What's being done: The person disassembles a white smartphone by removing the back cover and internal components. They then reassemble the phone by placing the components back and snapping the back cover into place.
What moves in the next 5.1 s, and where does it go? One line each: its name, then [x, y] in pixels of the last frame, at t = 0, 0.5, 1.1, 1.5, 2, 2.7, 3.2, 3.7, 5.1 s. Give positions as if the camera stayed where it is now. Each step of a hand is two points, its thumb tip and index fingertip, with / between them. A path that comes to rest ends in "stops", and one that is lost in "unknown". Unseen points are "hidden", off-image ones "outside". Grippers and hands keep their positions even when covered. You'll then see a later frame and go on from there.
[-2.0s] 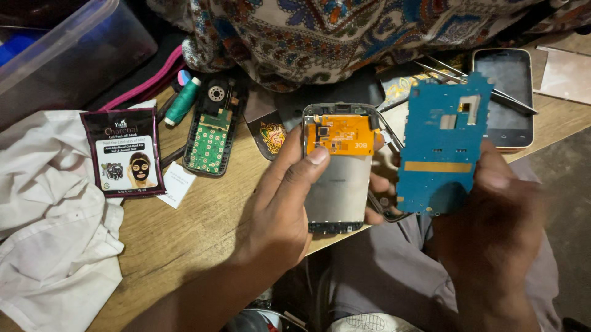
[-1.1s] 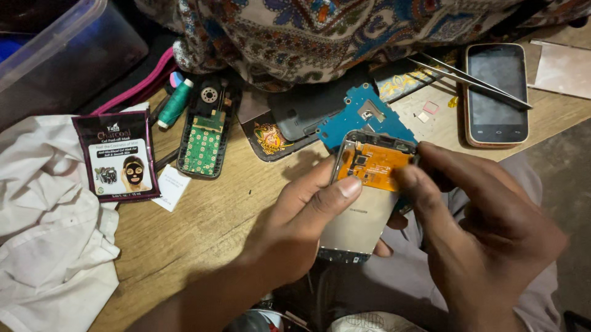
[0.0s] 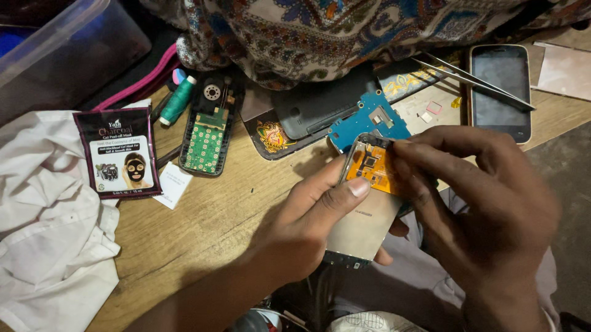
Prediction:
white smartphone display assembly: [369, 200] [373, 210] [377, 211] [378, 212] [373, 204] [362, 194] [328, 166] [330, 168] [327, 176]
blue phone motherboard: [386, 150] [386, 150] [386, 150] [386, 150] [396, 157] [423, 164] [383, 173] [399, 172] [352, 169]
left hand: [356, 184]/[381, 164] [367, 191]/[395, 178] [372, 191]/[398, 173] [371, 193]/[400, 181] [357, 178]/[397, 171] [344, 169]/[382, 160] [312, 149]/[337, 125] [312, 153]/[340, 138] [322, 161]/[328, 130]
right hand: [400, 171]/[406, 146] [420, 173]/[434, 127] [428, 170]/[431, 133] [422, 167]/[434, 131] [465, 160]/[420, 151] [476, 179]/[419, 145] [385, 222]/[395, 165] [424, 206]/[401, 154] [341, 229]/[360, 162]

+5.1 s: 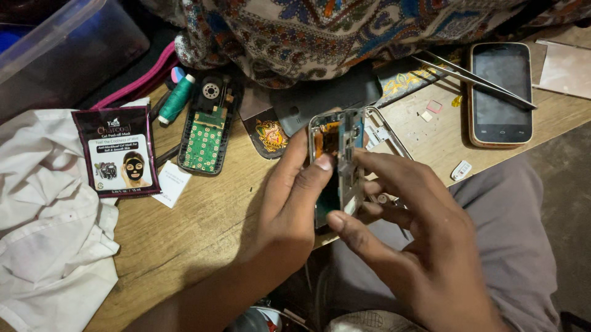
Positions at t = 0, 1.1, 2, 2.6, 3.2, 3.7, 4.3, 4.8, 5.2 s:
white smartphone display assembly: [325, 173] [330, 168] [350, 187] [359, 196] [366, 203] [367, 205] [307, 163] stops
blue phone motherboard: [350, 166] [339, 166] [349, 189] [358, 201] [365, 208] [366, 210] [307, 163] stops
left hand: [320, 158]/[327, 127] [328, 163]/[336, 118] [334, 173]/[354, 140] [344, 193]/[366, 153] [347, 196]/[370, 159] [353, 194]/[371, 156] [282, 144]/[306, 118] [289, 147]/[313, 120] [286, 146]/[310, 122]
right hand: [339, 227]/[359, 159] [325, 218]/[351, 152] [387, 184]/[389, 146] [406, 174]/[396, 154] [418, 181]/[410, 162] [422, 175]/[409, 156] [370, 239]/[353, 196] [359, 228]/[351, 199] [357, 224]/[343, 196]

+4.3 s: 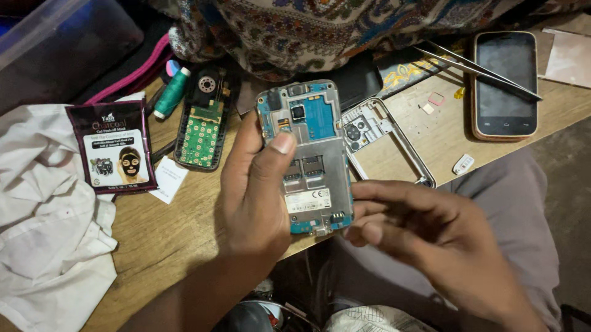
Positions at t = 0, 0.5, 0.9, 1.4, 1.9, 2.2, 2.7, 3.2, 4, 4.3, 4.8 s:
white smartphone display assembly: [306, 159] [312, 160] [309, 160] [372, 153] [415, 214] [417, 217] [421, 216] [418, 213] [389, 180] [359, 186] [371, 199]
blue phone motherboard: [306, 159] [312, 160] [309, 160] [372, 156] [415, 222] [414, 227] [417, 225] [416, 221] [386, 184] [359, 188] [371, 203]
left hand: [279, 140]/[304, 113] [287, 143]/[311, 115] [283, 142]/[308, 117] [343, 173]/[327, 131] [384, 252]/[408, 213] [383, 255]/[411, 221] [390, 248]/[416, 213] [398, 247]/[406, 224] [361, 188]/[335, 131] [357, 190]/[343, 145] [364, 204]/[370, 163]
right hand: [370, 236]/[353, 193] [359, 225]/[352, 195] [357, 221]/[344, 192] [440, 177]/[433, 154] [440, 224]/[457, 190] [444, 226]/[456, 203] [446, 224]/[456, 208] [454, 215]/[458, 196] [423, 213]/[448, 180] [382, 228]/[383, 186] [402, 210]/[398, 181]

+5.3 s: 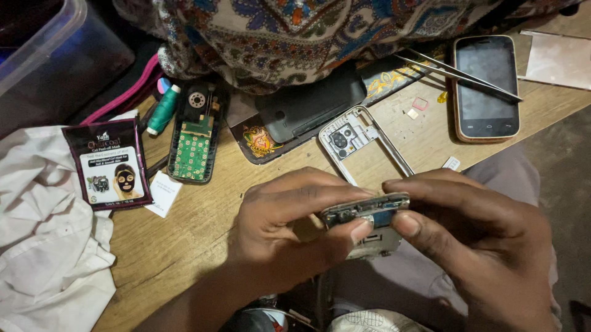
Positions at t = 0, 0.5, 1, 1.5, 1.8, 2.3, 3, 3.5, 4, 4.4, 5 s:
white smartphone display assembly: [366, 218] [378, 216] [374, 225] [374, 233] [370, 235] [370, 237] [379, 226] [384, 228] [377, 233] [372, 227] [369, 227]
blue phone motherboard: [366, 226] [378, 226] [374, 235] [374, 239] [370, 240] [370, 242] [379, 230] [385, 232] [381, 235] [374, 229] [369, 229]
left hand: [361, 233]/[367, 197] [370, 249]/[373, 202] [364, 248]/[365, 217] [372, 239]/[371, 203] [369, 239]/[368, 204] [368, 242]/[363, 205] [371, 238]/[376, 197] [357, 228]/[380, 197] [347, 218]/[372, 180] [339, 213]/[355, 195] [331, 199]/[351, 163]
right hand: [406, 219]/[399, 195] [415, 222]/[421, 198] [414, 248]/[409, 225] [428, 233]/[417, 215] [423, 234]/[417, 219] [421, 238]/[414, 222] [418, 225]/[421, 203] [426, 222]/[422, 194] [417, 199]/[398, 185] [415, 208]/[402, 179] [413, 208]/[403, 184]

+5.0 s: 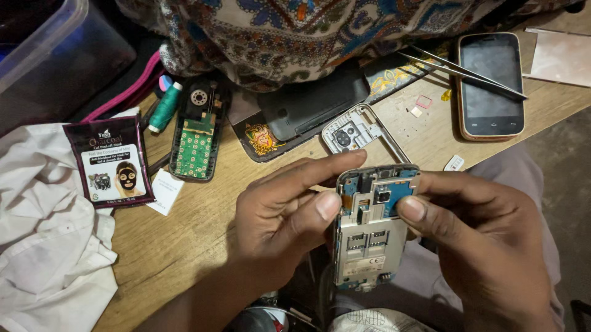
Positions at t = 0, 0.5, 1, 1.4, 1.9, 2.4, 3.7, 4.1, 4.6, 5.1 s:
white smartphone display assembly: [372, 226] [370, 224] [363, 222] [372, 220] [390, 213] [396, 218] [522, 181] [508, 172] [502, 187] [388, 177]
blue phone motherboard: [372, 228] [370, 226] [363, 225] [372, 222] [390, 215] [396, 220] [522, 170] [508, 163] [502, 179] [489, 207]
white phone rear housing frame: [372, 157] [372, 157] [372, 157] [372, 157] [372, 157] [372, 157] [372, 157] [382, 158] [375, 163] [375, 172]
left hand: [335, 197]/[355, 162] [335, 199]/[350, 172] [329, 196]/[342, 177] [344, 192]/[359, 169] [366, 227]/[352, 212] [372, 245]/[383, 210] [362, 227]/[372, 157] [391, 246]/[384, 114] [381, 249]/[365, 115] [371, 247]/[373, 128]
right hand: [416, 208]/[406, 183] [409, 208]/[403, 184] [402, 211]/[400, 190] [412, 200]/[406, 183] [433, 191]/[432, 173] [442, 199]/[436, 183] [583, 195]/[569, 177] [589, 187]/[559, 178] [522, 195]/[519, 179] [420, 188]/[423, 168]

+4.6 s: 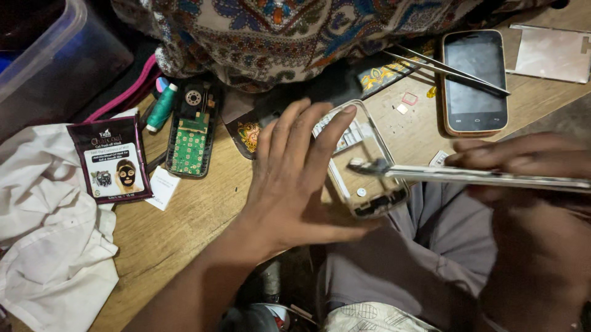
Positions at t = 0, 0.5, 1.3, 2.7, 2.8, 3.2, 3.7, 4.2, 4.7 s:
white smartphone display assembly: [480, 179] [373, 172] [432, 266] [363, 184] [364, 179] [371, 168] [366, 169] [367, 168] [346, 235]
blue phone motherboard: [480, 172] [464, 198] [432, 252] [363, 180] [364, 173] hidden hidden hidden [346, 222]
white phone rear housing frame: [360, 159] [360, 167] [376, 158] [347, 139] [345, 135] [341, 145] [341, 149] [342, 152] [337, 173]
left hand: [368, 242]/[347, 111] [358, 240]/[355, 124] [336, 176]/[368, 149] [262, 141]/[341, 124] [259, 138]/[339, 124] [288, 141]/[348, 125] [300, 146]/[348, 124] [302, 152]/[350, 125] [266, 171]/[341, 158]
right hand: [498, 186]/[496, 171] [403, 181]/[407, 162] [521, 250]/[495, 197] [420, 195]/[392, 179] [416, 189]/[393, 177] [409, 171]/[400, 144] [406, 168]/[396, 149] [403, 168]/[391, 142] [404, 242]/[379, 213]

